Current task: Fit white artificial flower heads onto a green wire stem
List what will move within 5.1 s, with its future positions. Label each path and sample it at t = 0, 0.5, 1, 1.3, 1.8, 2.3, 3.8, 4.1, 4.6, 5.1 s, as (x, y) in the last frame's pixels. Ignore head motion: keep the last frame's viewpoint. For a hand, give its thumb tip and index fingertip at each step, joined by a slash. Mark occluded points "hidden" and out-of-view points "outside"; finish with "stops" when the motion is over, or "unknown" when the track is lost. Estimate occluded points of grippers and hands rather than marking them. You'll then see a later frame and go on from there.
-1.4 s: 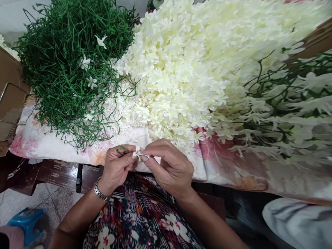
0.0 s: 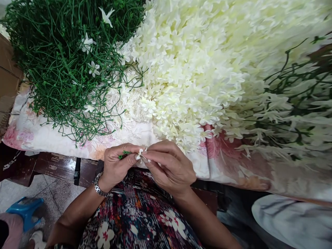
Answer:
green wire stem: (123, 155) (121, 151) (129, 151) (127, 155) (127, 163) (128, 160) (125, 167) (124, 164) (122, 166) (123, 168)
white artificial flower head: (141, 154) (137, 152) (144, 155) (151, 154) (144, 159) (142, 156) (136, 152) (135, 153) (138, 156) (139, 159)
thin white stamen piece: (146, 159) (144, 153) hidden hidden hidden hidden hidden hidden hidden hidden
left hand: (140, 157)/(142, 151) (138, 153)/(139, 152) (141, 157)/(144, 150) (135, 156)/(138, 157) (135, 161)/(142, 161) (134, 157)/(141, 159) (135, 156)/(136, 161) (134, 156)/(137, 159) (134, 159)/(137, 160) (134, 160)/(139, 161)
right hand: (145, 159)/(143, 154) (139, 166)/(143, 137) (149, 157)/(145, 154) (153, 155)/(154, 156) (148, 162)/(148, 162) (149, 159)/(145, 158) (139, 156)/(139, 156) (140, 157)/(139, 156) (144, 167)/(141, 152) (149, 168)/(141, 161)

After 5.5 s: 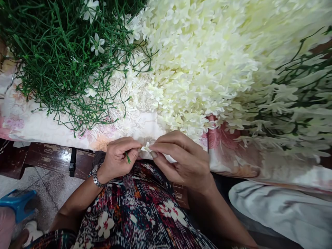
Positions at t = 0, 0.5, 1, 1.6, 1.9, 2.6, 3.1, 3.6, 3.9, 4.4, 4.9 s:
green wire stem: (128, 158) (131, 158) (131, 159) (131, 159) (132, 159) (129, 159) (128, 154) (119, 152) (122, 155) (125, 157) (129, 157)
left hand: (140, 150)/(146, 150) (140, 149)/(145, 150) (141, 149)/(146, 149) (142, 150)/(147, 150) (142, 150)/(146, 150) (140, 147)/(143, 149) (139, 145)/(142, 150) (135, 151)/(138, 146) (141, 152)/(145, 153) (142, 151)/(147, 154) (138, 149)/(142, 155)
right hand: (156, 154)/(149, 149) (156, 153)/(148, 149) (156, 151)/(148, 149) (156, 154)/(150, 150) (155, 150)/(150, 150) (151, 145)/(147, 147) (149, 146)/(144, 147) (164, 158)/(157, 147) (156, 157)/(147, 145) (153, 155)/(148, 151) (151, 151)/(146, 151)

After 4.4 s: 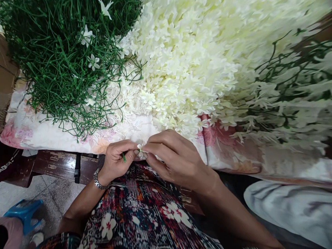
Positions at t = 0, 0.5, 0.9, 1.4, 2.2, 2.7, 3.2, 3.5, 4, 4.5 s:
green wire stem: (124, 158) (128, 158) (130, 157) (128, 150) (134, 147) (127, 150) (129, 153) (123, 148) (115, 155) (109, 149)
white artificial flower head: (141, 149) (141, 147) (140, 147) (143, 148) (146, 149) (145, 152) (144, 155) (139, 159) (132, 160) (122, 159)
white artificial flower head: hidden hidden hidden hidden hidden hidden hidden (164, 118) (133, 146) (126, 146)
left hand: (139, 152)/(143, 154) (136, 150)/(140, 156) (135, 150)/(137, 156) (137, 150)/(137, 159) (132, 147)/(141, 150) (122, 147)/(140, 143) (127, 147)/(141, 145) (135, 143)/(142, 138) (128, 148)/(130, 148) (122, 146)/(121, 147)
right hand: (149, 154)/(144, 151) (148, 151)/(143, 151) (147, 150)/(142, 151) (148, 151)/(143, 151) (154, 154)/(147, 152) (180, 127)/(176, 124) (164, 119)/(163, 122) (168, 121)/(165, 119) (144, 136)/(138, 135) (143, 130)/(144, 135)

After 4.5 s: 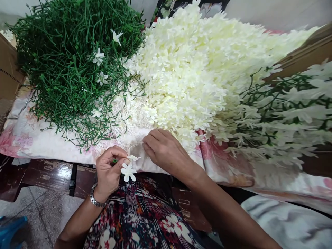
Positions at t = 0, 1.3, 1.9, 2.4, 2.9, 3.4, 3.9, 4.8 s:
green wire stem: (115, 161) (118, 150) (115, 150) (116, 150) (123, 152) (126, 155) (127, 157) (128, 164)
white artificial flower head: (129, 172) (130, 157) (128, 157) (125, 155) (134, 159) (138, 165) (142, 173) (141, 177)
white artificial flower head: (133, 158) (135, 150) (133, 149) (135, 148) (140, 153) (144, 153) (144, 157) (139, 164)
left hand: (129, 158)/(127, 159) (132, 150)/(132, 152) (131, 149)/(128, 151) (129, 151)/(125, 152) (139, 155)/(133, 157) (142, 157)/(137, 160) (141, 161)/(140, 160) (137, 165)/(136, 151)
right hand: (147, 143)/(148, 147) (150, 160)/(144, 155) (156, 147)/(154, 146) (153, 149)/(153, 153) (151, 159)/(152, 158) (148, 155)/(149, 155) (148, 162)/(147, 160) (143, 171)/(136, 157)

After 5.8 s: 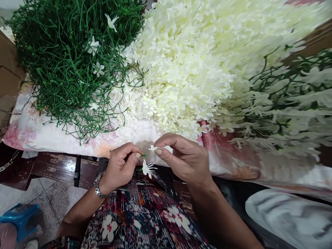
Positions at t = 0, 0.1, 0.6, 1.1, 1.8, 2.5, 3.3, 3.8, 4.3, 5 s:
green wire stem: (143, 157) (143, 156) (140, 160) (140, 160) (141, 163) (138, 165) (143, 165) (143, 163) (135, 159) (139, 157)
white artificial flower head: (153, 148) (153, 151) (147, 153) (144, 150) (143, 151) (145, 151) (148, 151) (146, 151) (143, 150) (145, 151)
right hand: (157, 151)/(157, 149) (158, 153)/(157, 152) (153, 155)/(151, 155) (152, 152)/(149, 153) (149, 151)/(147, 153) (150, 159)/(146, 144) (153, 155)/(150, 156) (152, 152)/(148, 155) (158, 151)/(155, 148) (152, 155)/(148, 152)

